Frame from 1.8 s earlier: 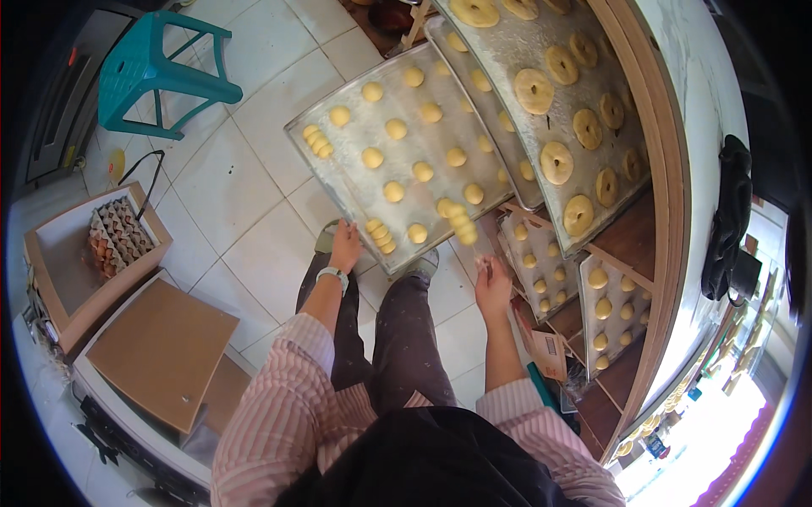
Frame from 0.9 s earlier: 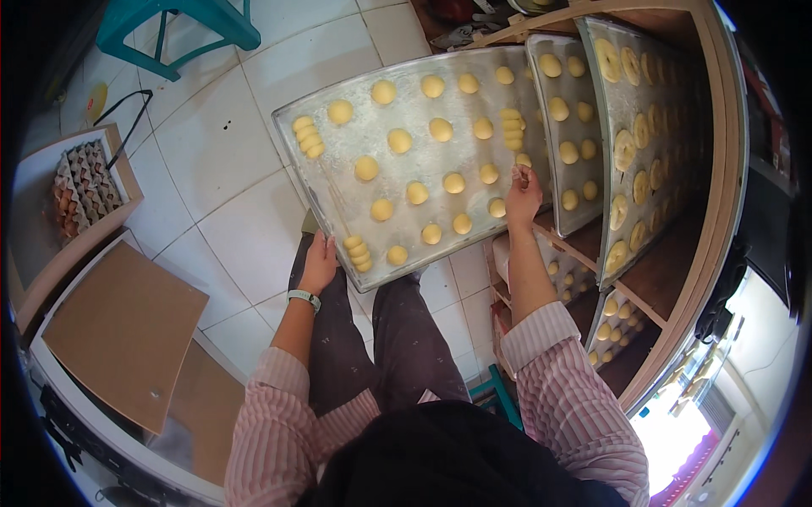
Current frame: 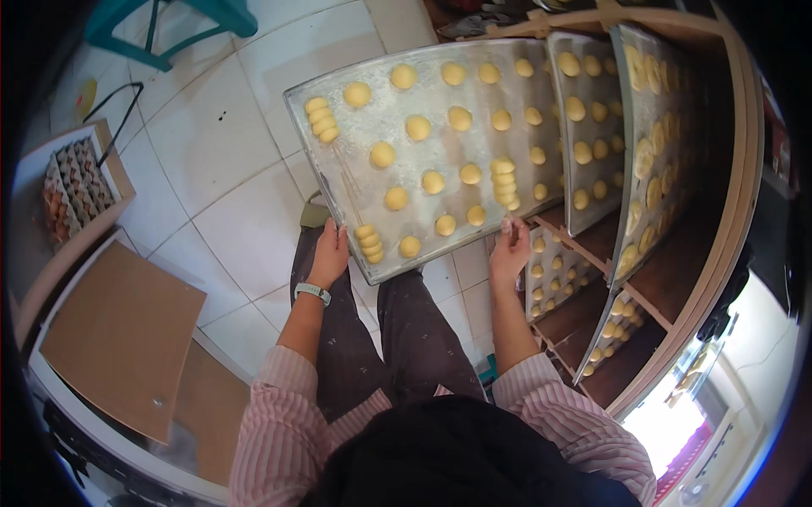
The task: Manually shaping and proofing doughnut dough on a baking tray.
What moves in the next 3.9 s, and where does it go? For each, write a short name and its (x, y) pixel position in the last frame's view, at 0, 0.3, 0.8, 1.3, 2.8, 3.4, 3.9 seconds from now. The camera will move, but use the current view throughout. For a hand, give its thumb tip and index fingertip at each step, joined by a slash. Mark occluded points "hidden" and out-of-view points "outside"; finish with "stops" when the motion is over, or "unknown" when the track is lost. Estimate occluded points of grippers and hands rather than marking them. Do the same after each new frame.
metal baking tray with dough balls and two skewers: (429, 155) (480, 148) (552, 175) hidden (566, 217) stops
metal baking tray with small dough balls: (558, 273) (558, 273) (558, 273) hidden (497, 286) (493, 284) (500, 288)
skewer of dough balls: (505, 184) (495, 241) (507, 304) (521, 333) (571, 243) (581, 207) hidden
left hand: (347, 222)/(343, 223) (383, 197)/(379, 190) (478, 162)/(474, 153) (499, 239)/(487, 224) (409, 302)/(407, 298) (416, 308)/(414, 304) (406, 299)/(401, 290)
right hand: (509, 220)/(511, 216) (496, 275)/(499, 271) (500, 332)/(503, 328) (505, 355)/(509, 353) (548, 248)/(545, 246) (565, 205)/(565, 201) (529, 309)/(530, 298)

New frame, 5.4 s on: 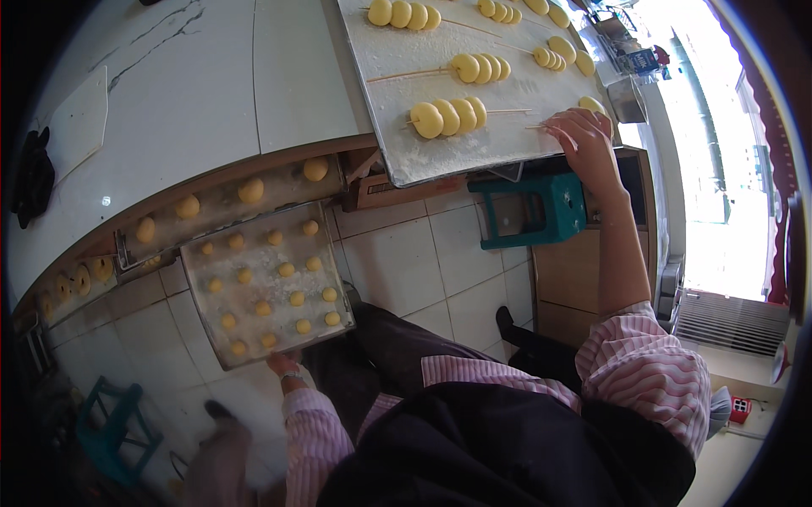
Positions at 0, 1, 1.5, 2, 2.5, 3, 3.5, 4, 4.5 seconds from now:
metal baking tray with small dough balls: (264, 284) (281, 247) (269, 259) (267, 258) (268, 256) (274, 272) (267, 278) (268, 277) (269, 253)
skewer of dough balls: (599, 125) (250, 286) (225, 175) (223, 152) (218, 160) stops
skewer of dough balls: (548, 58) (548, 58) (548, 58) (548, 58) (548, 58) (548, 58) (557, 42) (588, 21) (267, 274)
left hand: (267, 346)/(270, 340) (284, 323)/(283, 322) (284, 334)/(288, 333) (284, 337)/(291, 338) (286, 336)/(288, 332) (270, 330)/(273, 324) (268, 334)/(271, 329) (268, 337)/(271, 331) (276, 328)/(277, 325)
right hand: (562, 129)/(552, 119) (296, 295)/(284, 292) (245, 190)/(234, 194) (240, 169)/(230, 173) (236, 191)/(219, 183) (596, 34)/(586, 24) (534, 44)/(524, 32) (646, 35)/(637, 21) (308, 275)/(302, 281)

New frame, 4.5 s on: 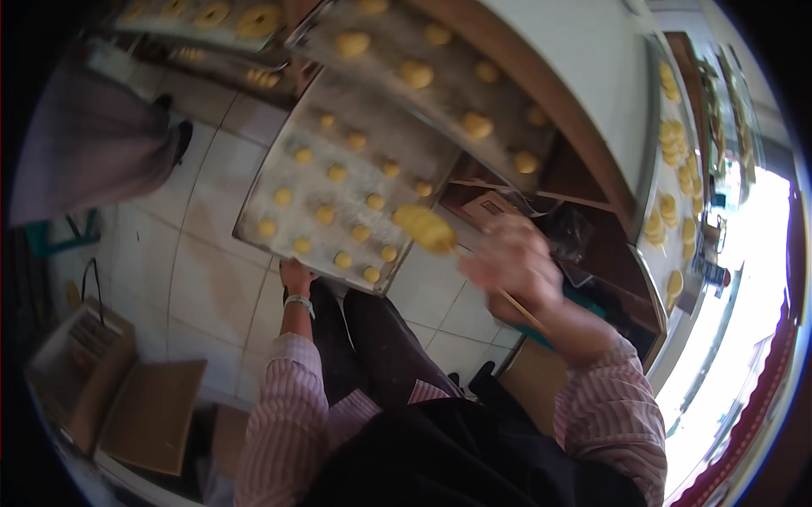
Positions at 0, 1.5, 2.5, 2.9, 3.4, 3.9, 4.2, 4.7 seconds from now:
metal baking tray with small dough balls: (345, 184) (355, 185) (336, 198) (350, 184) (360, 172) (366, 176) (352, 180) (340, 202)
skewer of dough balls: (425, 228) hidden hidden hidden (423, 92) (423, 92) (423, 92) hidden
skewer of dough balls: hidden hidden (699, 186) (616, 275) (456, 125) (485, 105) (458, 111) hidden
left hand: (296, 250)/(296, 247) (302, 255)/(300, 252) (292, 247)/(292, 243) (297, 247)/(294, 242) (305, 250)/(309, 253) (308, 252)/(313, 259) (302, 256)/(307, 259) (313, 215)/(316, 212)
right hand: (488, 272)/(483, 273) (440, 242)/(426, 232) (704, 206)/(703, 198) (624, 278)/(619, 264) (443, 159)/(440, 161) (463, 131)/(463, 134) (442, 157)/(448, 152) (441, 323)/(443, 316)

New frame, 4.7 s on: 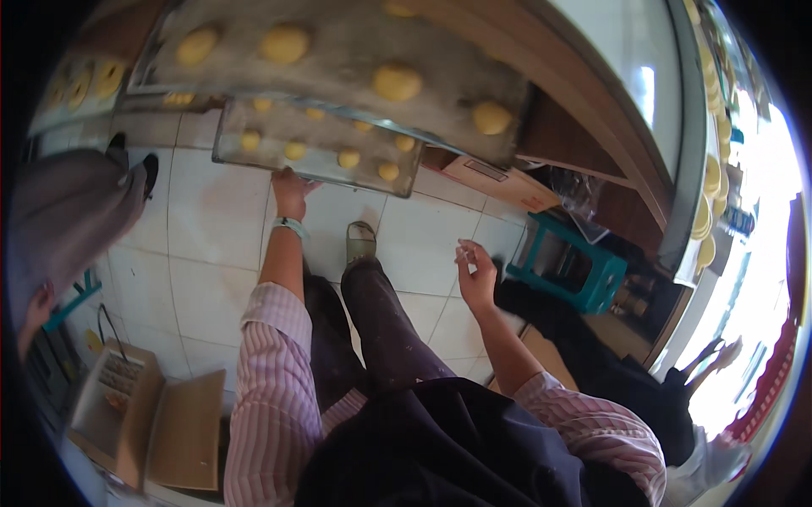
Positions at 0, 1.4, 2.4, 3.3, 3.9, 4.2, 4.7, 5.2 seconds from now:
skewer of dough balls: (690, 49) (690, 49) (714, 56) (721, 69) stops
skewer of dough balls: (675, 69) (675, 69) (675, 69) (622, 136) (705, 193) (687, 193) (719, 215) (719, 215)
skewer of dough balls: (729, 149) (729, 149) (729, 149) (729, 149) (729, 149) (729, 149) (729, 149) (711, 139)
left hand: (290, 166)/(294, 163) (223, 279)/(224, 274) (350, 330)/(346, 318) (322, 302)/(315, 290) (307, 282)/(305, 271) (306, 290)/(303, 280) (672, 40)/(654, 2) (659, 91)/(657, 78)
right hand: (459, 252)/(459, 244) (752, 175)/(749, 174) (704, 81)/(707, 73) (679, 188)/(672, 177) (726, 146)/(722, 139) (703, 144)/(700, 139) (690, 90)/(682, 74) (686, 75)/(671, 66)

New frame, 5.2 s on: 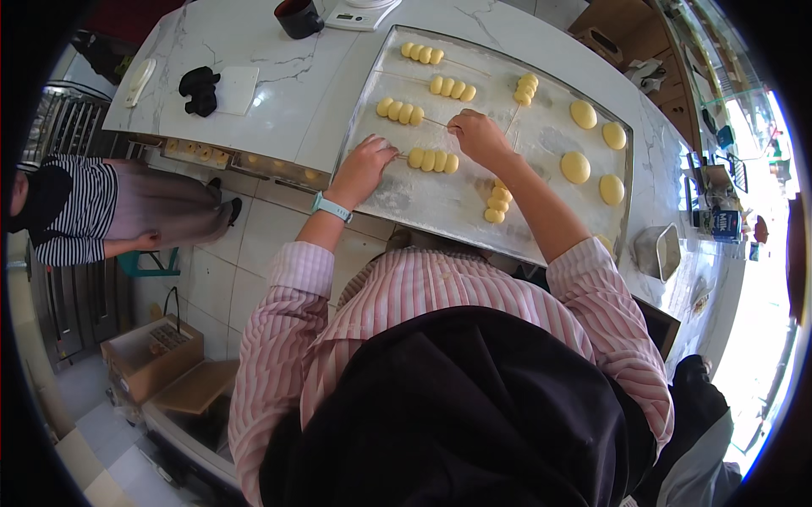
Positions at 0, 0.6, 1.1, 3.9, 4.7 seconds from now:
skewer of dough balls: (433, 161) (424, 184) stops
skewer of dough balls: (452, 89) (452, 89) (452, 83) (469, 107) (469, 107)
left hand: (393, 158)/(395, 151) (377, 177)/(386, 172) (371, 163)/(372, 155) unknown
right hand: (456, 127)/(452, 126) (454, 139)/(448, 140) (428, 78)/(423, 75) (650, 249)/(654, 235) (573, 256)/(586, 223)

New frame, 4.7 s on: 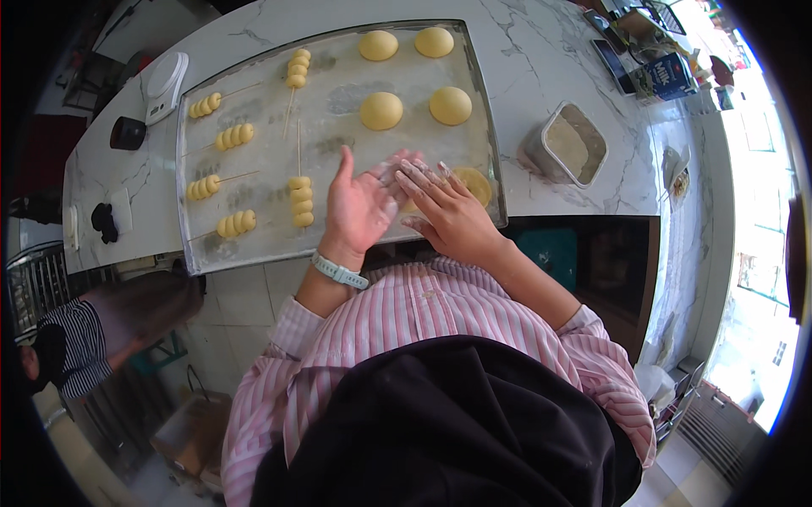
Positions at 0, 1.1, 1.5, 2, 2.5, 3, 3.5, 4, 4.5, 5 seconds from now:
left hand: (343, 146)/(407, 151) (268, 197)/(286, 178) (274, 191)/(291, 174) (270, 200)/(282, 185) (277, 200)/(288, 187) (271, 202)/(281, 190) (278, 190)/(289, 180) (273, 194)/(283, 184) (307, 211)/(323, 207) (379, 201)/(401, 209)
right hand: (412, 219)/(404, 173) (390, 233)/(387, 173) (401, 223)/(400, 163) (394, 240)/(381, 190) (389, 225)/(383, 177) (413, 218)/(411, 164) (401, 216)/(385, 179) (429, 192)/(414, 186) (419, 206)/(411, 191) (408, 200)/(405, 173)

